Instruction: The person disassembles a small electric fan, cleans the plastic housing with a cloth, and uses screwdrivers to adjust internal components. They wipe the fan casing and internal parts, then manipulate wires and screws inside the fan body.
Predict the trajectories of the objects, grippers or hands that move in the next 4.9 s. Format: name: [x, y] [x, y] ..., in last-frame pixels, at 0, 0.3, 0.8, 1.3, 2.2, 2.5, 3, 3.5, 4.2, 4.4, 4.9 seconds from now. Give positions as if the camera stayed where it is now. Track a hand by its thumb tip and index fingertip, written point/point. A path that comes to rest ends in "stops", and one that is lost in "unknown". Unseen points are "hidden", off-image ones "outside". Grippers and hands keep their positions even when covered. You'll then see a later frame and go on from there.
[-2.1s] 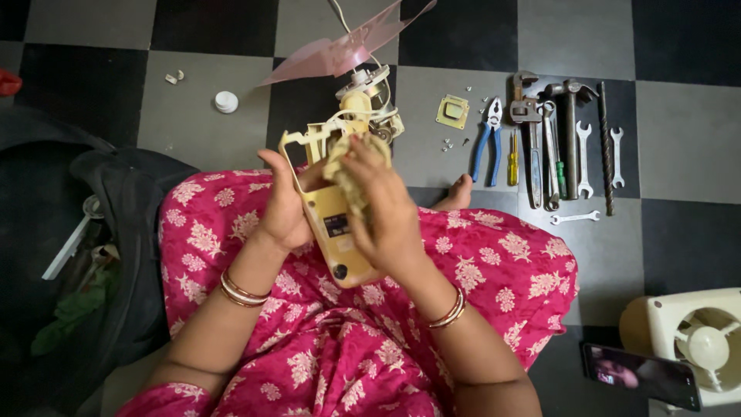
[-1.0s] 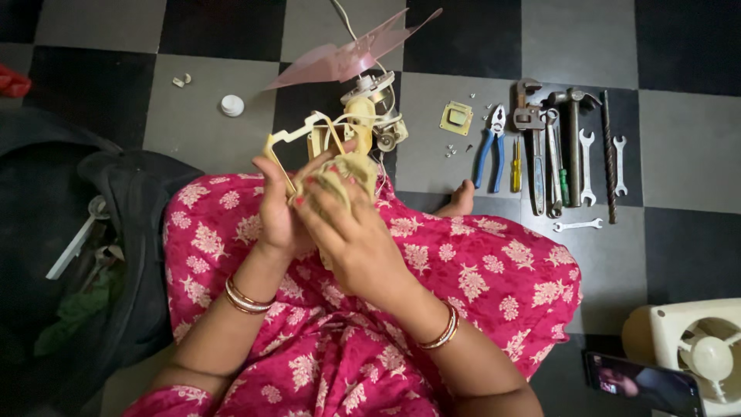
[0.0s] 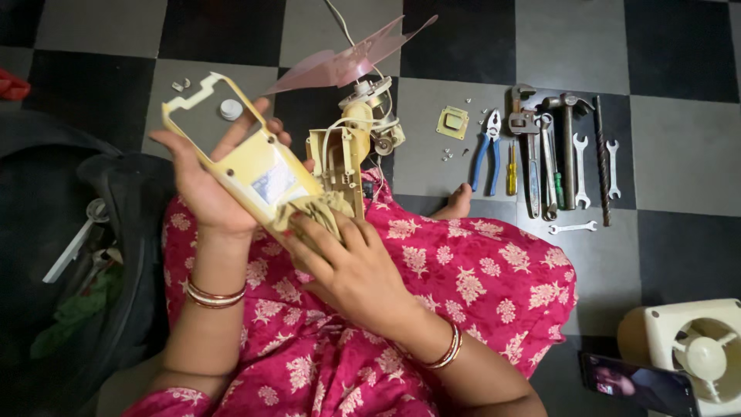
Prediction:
yellow plastic fan cover panel: [264, 176] [277, 138] [273, 134] [285, 130] [270, 150] [230, 139] [237, 154] [319, 166] [268, 141] [260, 140] [278, 128]
beige cleaning cloth: [316, 215] [316, 203] [328, 234] [330, 186] [360, 169] [330, 193] [339, 200] [359, 158] [330, 207] [333, 212] [348, 163]
left hand: [150, 132]/[261, 114] [208, 137]/[298, 116] [244, 184]/[325, 130] [251, 168]/[331, 135] [218, 145]/[292, 124] [182, 149]/[253, 113] [181, 140]/[262, 121] [302, 176]/[330, 150] [248, 139]/[279, 122] [229, 132]/[265, 120] [221, 135]/[285, 111]
right hand: [315, 267]/[295, 236] [300, 249]/[291, 216] [335, 234]/[329, 201] [327, 226]/[315, 187] [358, 199]/[341, 177] [326, 228]/[320, 191] [343, 218]/[318, 206] [378, 194]/[361, 154] [350, 244]/[315, 210] [355, 247]/[322, 238] [360, 205]/[334, 187]

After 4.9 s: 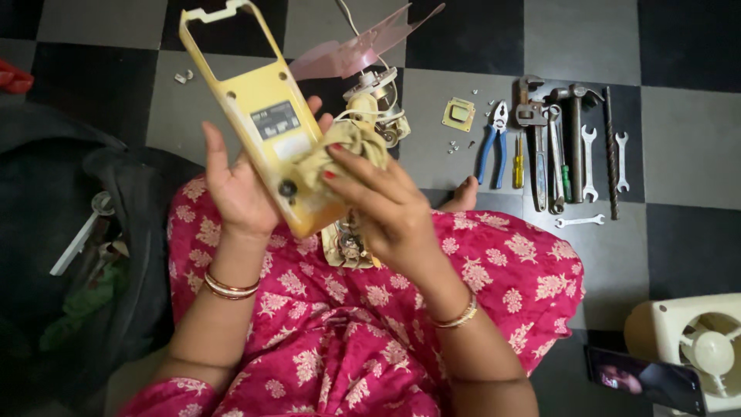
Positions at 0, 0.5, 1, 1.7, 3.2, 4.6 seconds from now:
yellow plastic fan cover panel: [273, 122] [262, 138] [282, 126] [320, 172] [218, 146] [274, 148]
beige cleaning cloth: [345, 156] [282, 181] [302, 212] [351, 170] [349, 229] [335, 228]
left hand: [215, 129]/[280, 104] [301, 169]/[291, 144] [266, 138]/[280, 130] [303, 148]/[307, 145] [252, 174]/[260, 108] [219, 171]/[303, 123]
right hand: [358, 199]/[331, 180] [279, 233]/[252, 202] [302, 233]/[281, 210] [351, 186]/[360, 140] [387, 166]/[346, 169] [339, 258]/[328, 245]

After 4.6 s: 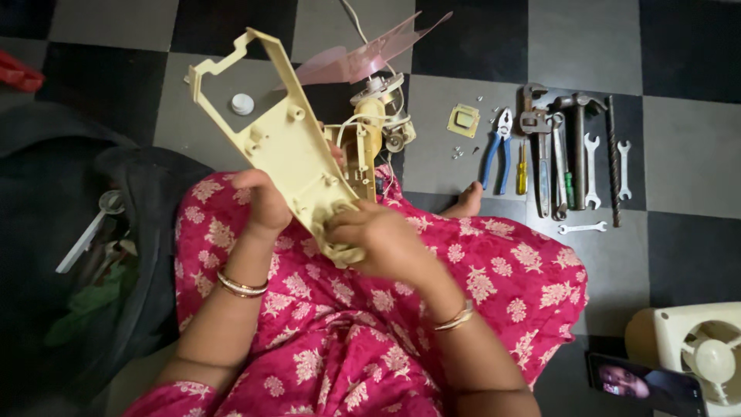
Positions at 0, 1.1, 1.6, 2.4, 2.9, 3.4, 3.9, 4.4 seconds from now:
yellow plastic fan cover panel: [285, 151] [289, 143] [317, 152] [312, 156] [316, 169] [325, 174] [334, 181] [319, 183]
beige cleaning cloth: [342, 232] [323, 201] [329, 242] [327, 207] [539, 332] [562, 319] [583, 306] [604, 294]
left hand: [230, 172]/[314, 127] [232, 153]/[315, 126] [260, 148]/[342, 146] [256, 150]/[334, 144] [261, 153]/[343, 149] [271, 156]/[353, 159] [277, 159]/[357, 158] [258, 159]/[346, 160]
right hand: [345, 261]/[334, 248] [335, 234]/[318, 202] [352, 249]/[319, 220] [319, 232]/[314, 203] [423, 258]/[415, 245] [437, 262]/[430, 252] [489, 242]/[484, 229] [481, 182]/[487, 166]

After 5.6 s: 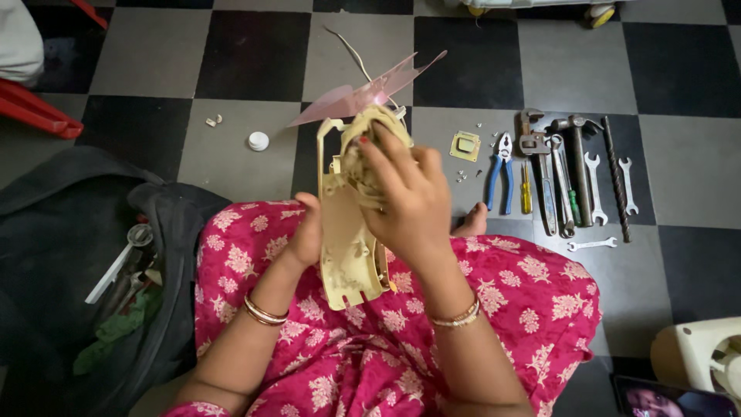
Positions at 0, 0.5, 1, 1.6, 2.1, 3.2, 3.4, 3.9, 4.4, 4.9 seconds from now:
yellow plastic fan cover panel: [340, 215] [336, 212] [323, 186] [221, 138] [265, 126] [279, 149] stops
beige cleaning cloth: [370, 153] [372, 178] [327, 220] [423, 234] [432, 225] [461, 197] [448, 196] [398, 241] [427, 191] [411, 184]
fan body with pink blades: [382, 104] [382, 104] [382, 104] [382, 104] [382, 104] [382, 104] [382, 104] [368, 167] [369, 162] [363, 162]
left hand: [301, 193]/[361, 189] [303, 197]/[359, 192] [274, 179]/[345, 171] [165, 133]/[231, 113] [286, 117]/[256, 129] [288, 132]/[292, 140] [321, 164]/[347, 168] [339, 154]/[380, 163] [342, 157]/[385, 163] [342, 159]/[383, 165]
right hand: [371, 190]/[372, 141] [374, 215]/[376, 168] [322, 255]/[316, 214] [434, 238]/[418, 229] [444, 233]/[436, 209] [480, 207]/[483, 180] [465, 203]/[466, 181] [388, 238]/[390, 214] [419, 197]/[414, 178] [410, 208]/[397, 177]

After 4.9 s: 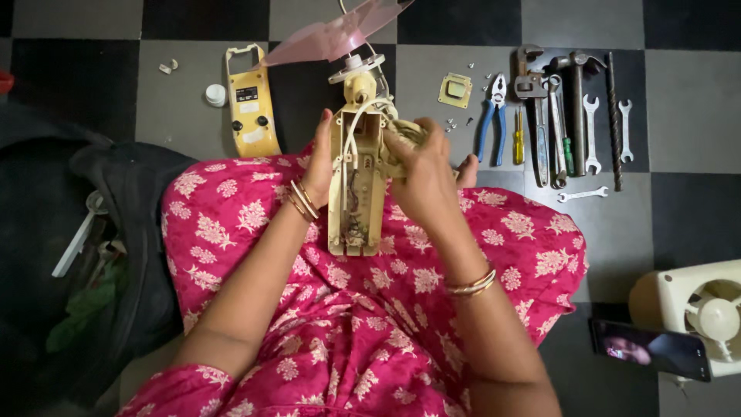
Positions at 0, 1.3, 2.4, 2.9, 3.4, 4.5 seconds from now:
beige cleaning cloth: [399, 141] [388, 152] [390, 237] [388, 178] [383, 127] [312, 69]
fan body with pink blades: [360, 123] [358, 130] [363, 138] [360, 123] [356, 79] [358, 72]
left hand: [323, 114]/[368, 120] [317, 116]/[367, 118] [322, 115]/[371, 121] [311, 131]/[367, 130] [304, 90]/[364, 91] [337, 138]/[350, 125]
right hand: [399, 168]/[385, 134] [390, 180]/[382, 152] [380, 275]/[368, 250] [394, 212]/[377, 170] [376, 147]/[380, 105] [302, 105]/[316, 59]

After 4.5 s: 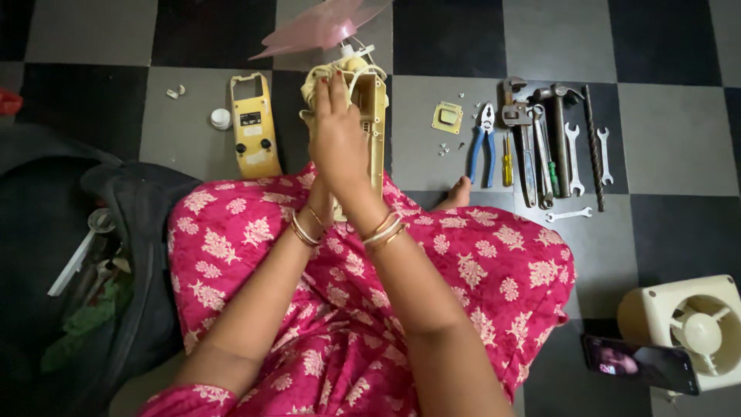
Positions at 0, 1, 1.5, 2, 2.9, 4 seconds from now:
beige cleaning cloth: [320, 88] [325, 172] [328, 135] [387, 150] [376, 156] [369, 163]
left hand: [339, 154]/[351, 142] [333, 161]/[357, 167] [333, 154]/[354, 145] [342, 152]/[368, 153] [336, 154]/[359, 153] [344, 154]/[365, 157]
right hand: [310, 121]/[323, 79] [334, 188]/[327, 175] [321, 160]/[332, 145] [395, 158]/[384, 147] [375, 153]/[387, 139] [374, 180]/[368, 161]

